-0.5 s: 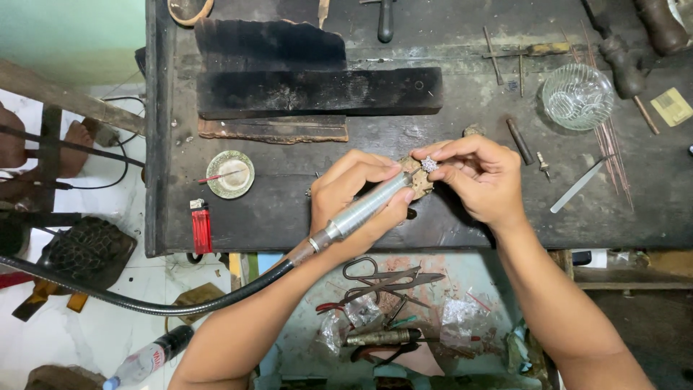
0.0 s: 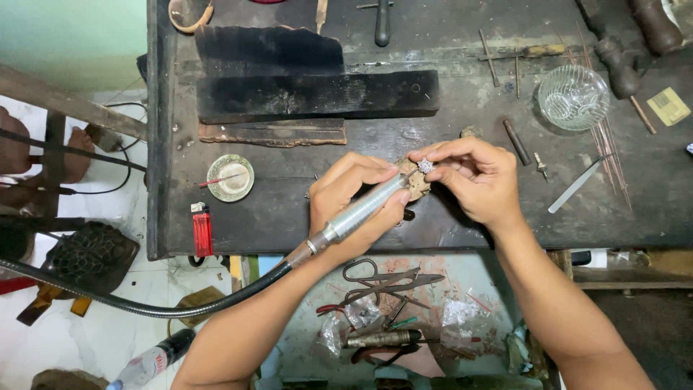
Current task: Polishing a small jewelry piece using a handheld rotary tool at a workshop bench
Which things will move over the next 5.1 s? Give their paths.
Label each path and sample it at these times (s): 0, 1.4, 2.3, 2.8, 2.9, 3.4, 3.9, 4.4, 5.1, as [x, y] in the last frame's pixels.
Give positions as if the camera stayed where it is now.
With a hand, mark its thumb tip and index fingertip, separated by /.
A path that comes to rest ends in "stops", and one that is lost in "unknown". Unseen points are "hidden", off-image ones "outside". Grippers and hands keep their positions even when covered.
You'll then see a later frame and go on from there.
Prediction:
silver rotary tool handpiece with flexible shaft: [362, 210] [367, 193] [378, 213] [349, 155] [360, 154] [374, 223] [350, 151] [375, 220] [361, 213]
left hand: [405, 190]/[391, 177] [418, 175]/[401, 169] [422, 180]/[405, 183] [410, 157]/[395, 164] [418, 158]/[399, 167] [423, 184]/[405, 181] [409, 150]/[392, 165] [422, 181]/[405, 183] [407, 185]/[387, 183]

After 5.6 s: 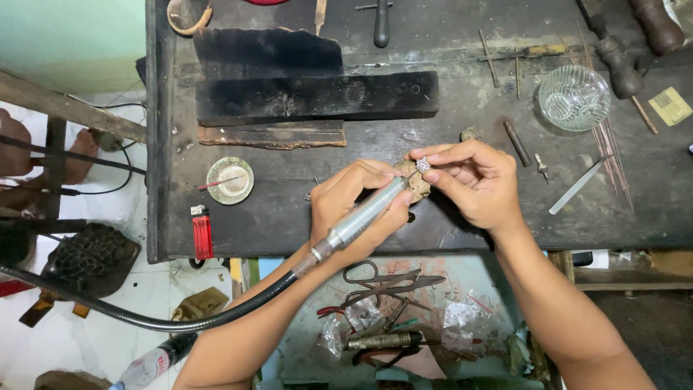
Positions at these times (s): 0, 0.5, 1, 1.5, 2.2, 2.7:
silver rotary tool handpiece with flexible shaft: [361, 217] [361, 211] [371, 210] [366, 173] [346, 175] [393, 217]
left hand: [409, 190]/[388, 187] [411, 186]/[390, 186] [421, 181]/[396, 188] [418, 161]/[388, 179] [401, 165]/[377, 180] [435, 179]/[399, 194]
right hand: [423, 174]/[428, 163] [423, 174]/[428, 164] [424, 174]/[430, 166] [424, 175]/[430, 166] [422, 174]/[427, 164] [427, 172]/[440, 173]

